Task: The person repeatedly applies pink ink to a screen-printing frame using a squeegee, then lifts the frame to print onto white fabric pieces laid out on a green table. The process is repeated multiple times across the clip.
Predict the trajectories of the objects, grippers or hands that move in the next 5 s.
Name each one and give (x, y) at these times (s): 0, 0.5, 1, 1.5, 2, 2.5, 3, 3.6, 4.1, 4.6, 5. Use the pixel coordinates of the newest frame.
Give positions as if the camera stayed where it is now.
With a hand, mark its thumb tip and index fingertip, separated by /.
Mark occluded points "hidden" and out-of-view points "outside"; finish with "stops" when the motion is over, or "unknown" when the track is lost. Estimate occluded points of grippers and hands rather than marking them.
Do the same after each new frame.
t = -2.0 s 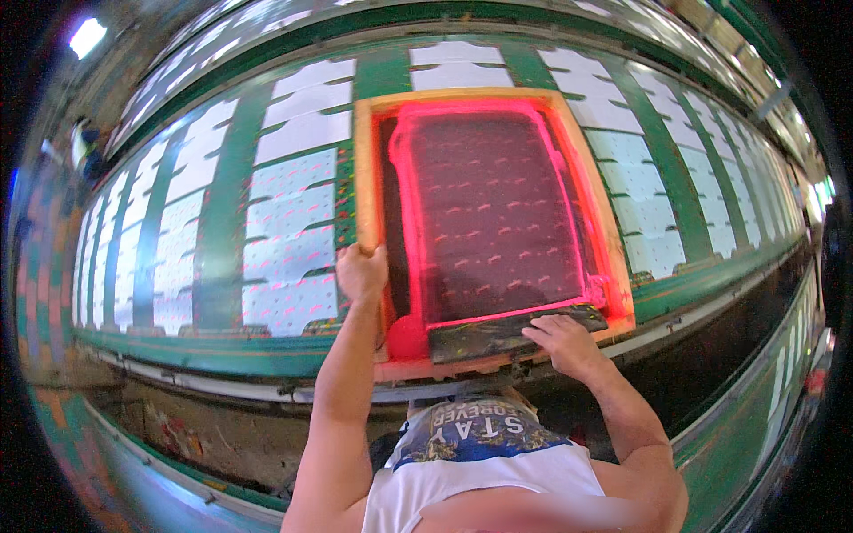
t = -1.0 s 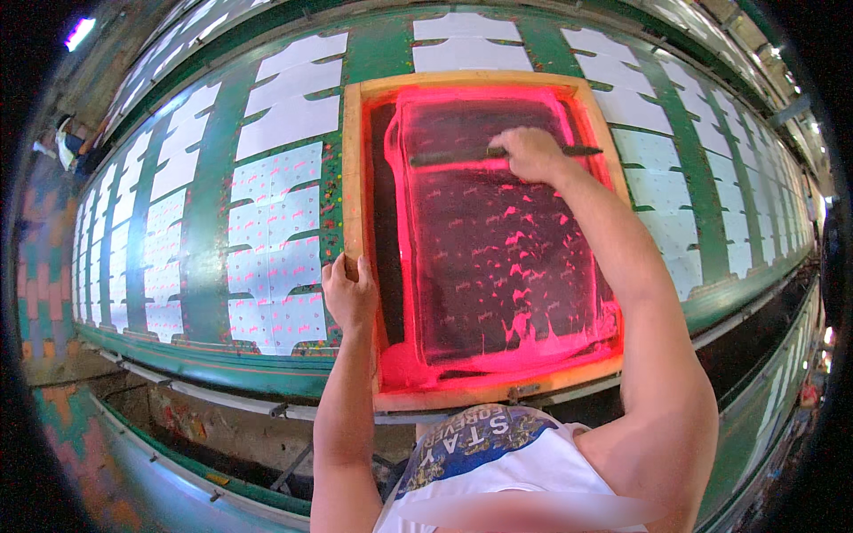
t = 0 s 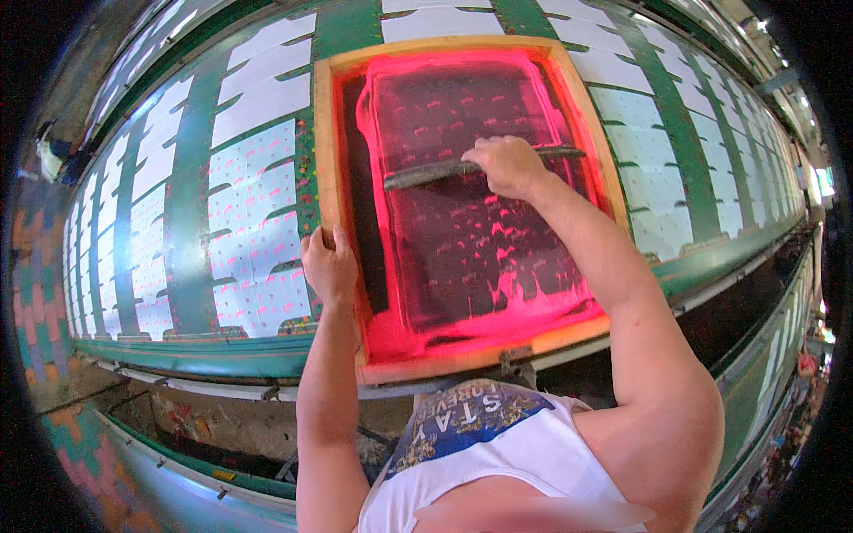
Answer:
wooden screen-printing frame: (469, 189) (467, 195) (466, 181) (460, 183) (466, 181) (469, 197) (474, 189) (482, 191) (475, 191) (525, 179) (608, 167)
black squeegee: (485, 164) (509, 312) (499, 233) (463, 61) (481, 129) (506, 290) (506, 328) (494, 332) (497, 340) (542, 327) (629, 302)
left hand: (337, 227)/(325, 229) (343, 215)/(329, 220) (340, 222)/(327, 226) (332, 235)/(323, 236) (332, 229)/(322, 235) (344, 219)/(320, 214) (335, 217)/(315, 226) (326, 224)/(310, 243) (331, 242)/(312, 255) (353, 223)/(342, 239) (480, 210)/(463, 223)
right hand: (489, 166)/(470, 160) (512, 316)/(496, 301) (506, 244)/(494, 234) (465, 66)/(451, 62) (484, 134)/(471, 132) (510, 295)/(493, 283) (489, 360)/(490, 327) (596, 242)/(612, 210) (601, 223)/(611, 196) (635, 209)/(639, 188) (685, 208)/(689, 191)

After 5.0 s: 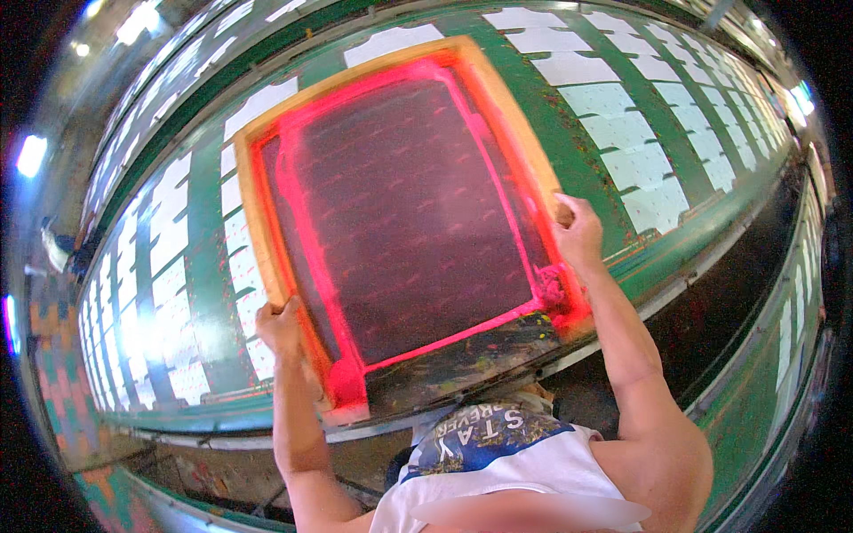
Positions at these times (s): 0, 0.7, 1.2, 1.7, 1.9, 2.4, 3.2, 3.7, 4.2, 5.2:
wooden screen-printing frame: (403, 220) (451, 203) (453, 220) (450, 223) (464, 224) (461, 207) (460, 211) (455, 203) (452, 202) (459, 210)
black squeegee: (464, 364) (515, 343) (517, 342) (517, 328) (519, 327) (531, 272) (504, 294) (431, 112) (407, 86) (514, 300)
left hand: (294, 300)/(284, 313) (352, 281)/(336, 293) (361, 279)/(346, 287) (358, 264)/(347, 267) (353, 251)/(345, 256) (347, 249)/(333, 255) (344, 254)/(326, 258) (337, 263)/(328, 268) (339, 269)/(328, 274) (345, 247)/(332, 255)
right hand: (556, 219)/(558, 194) (598, 205)/(602, 181) (599, 237)/(595, 207) (551, 333)/(525, 324) (536, 313)/(507, 305) (537, 274)/(509, 263) (509, 291)/(484, 287) (428, 114)/(406, 110) (416, 86)/(402, 84) (518, 301)/(502, 294)

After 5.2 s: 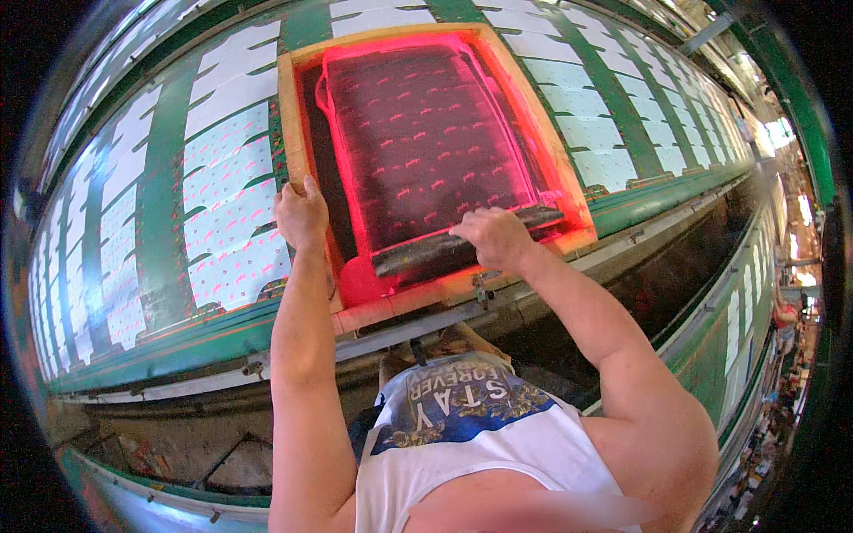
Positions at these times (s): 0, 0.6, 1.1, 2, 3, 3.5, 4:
black squeegee: (469, 240) (456, 185) (405, 52) (455, 187) (445, 278) (469, 278) (471, 280)
left hand: (307, 177)/(293, 188) (303, 185)/(290, 195) (299, 200)/(289, 211) (302, 184)/(290, 196) (293, 191)/(279, 209) (299, 203)/(281, 220) (294, 210)/(280, 225)
right hand: (473, 241)/(457, 233) (463, 198)/(454, 195) (404, 54)/(392, 52) (463, 193)/(444, 192) (547, 213)/(548, 193) (538, 174)/(551, 142) (548, 158)/(550, 133)

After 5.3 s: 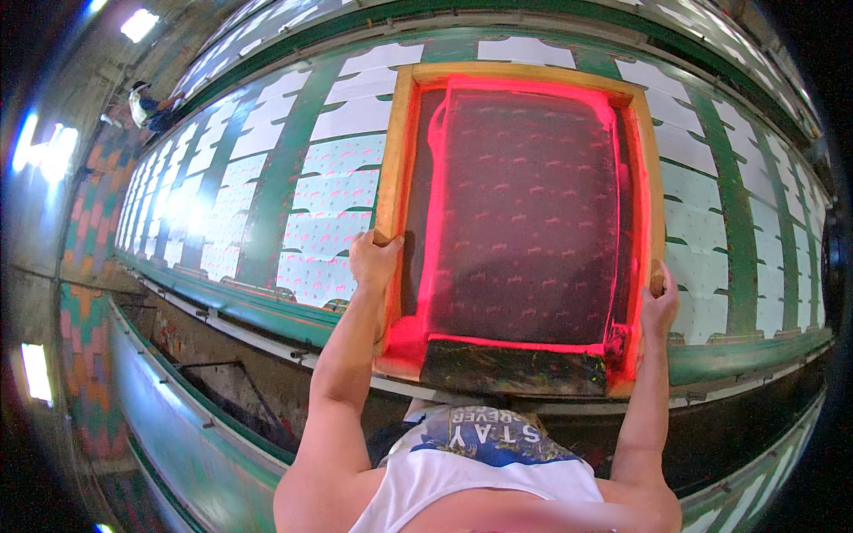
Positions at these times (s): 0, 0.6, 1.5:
black squeegee: (514, 369) (515, 364) (539, 342)
left hand: (400, 241)/(383, 242) (412, 240)/(395, 241) (416, 230)/(401, 227)
right hand: (646, 282)/(661, 263) (624, 312)/(633, 288) (541, 351)/(533, 340)

